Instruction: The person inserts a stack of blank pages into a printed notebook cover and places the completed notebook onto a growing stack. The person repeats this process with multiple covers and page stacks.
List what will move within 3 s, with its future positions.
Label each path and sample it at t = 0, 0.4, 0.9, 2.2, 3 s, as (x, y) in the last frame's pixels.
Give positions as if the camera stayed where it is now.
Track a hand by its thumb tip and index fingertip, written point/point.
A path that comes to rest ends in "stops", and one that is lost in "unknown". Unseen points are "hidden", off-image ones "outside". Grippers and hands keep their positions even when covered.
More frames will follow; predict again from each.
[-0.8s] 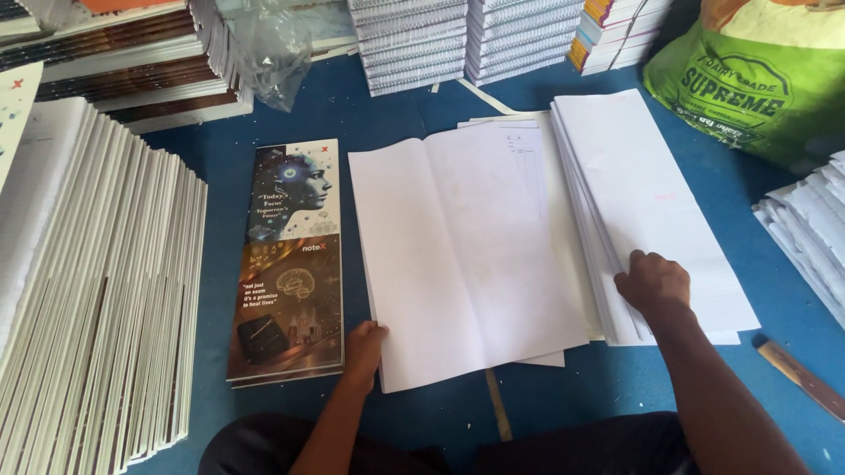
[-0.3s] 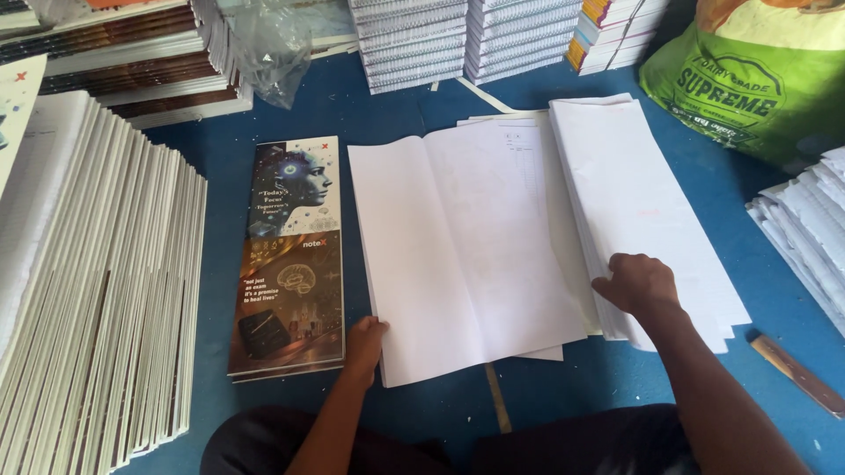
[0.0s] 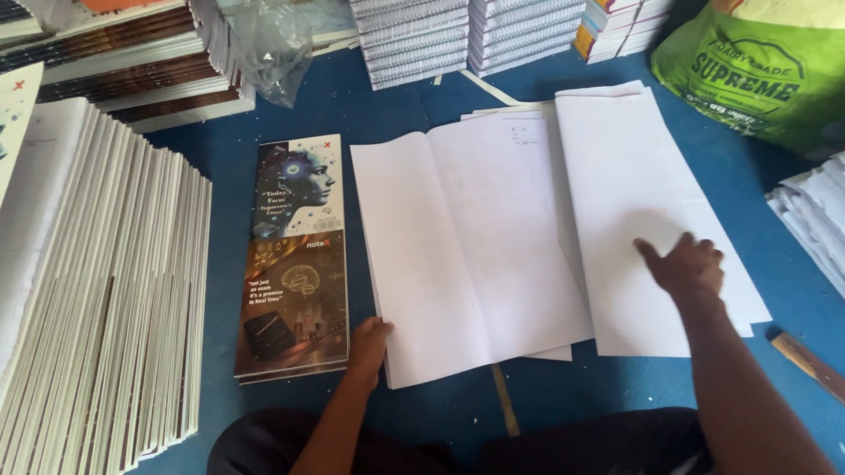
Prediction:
folded bundle of white pages: (636, 224) (633, 229) (620, 219) (504, 244) (484, 231)
white index sheet with centre fold: (466, 248) (466, 248) (466, 248) (487, 247) (477, 237)
left hand: (388, 324)/(396, 326) (386, 325)/(392, 330) (387, 314)/(394, 323) (505, 264)/(501, 262) (420, 221)/(419, 213)
right hand: (632, 248)/(683, 245) (634, 251)/(708, 242) (648, 227)/(649, 217) (530, 249)/(527, 246) (513, 243)/(510, 237)

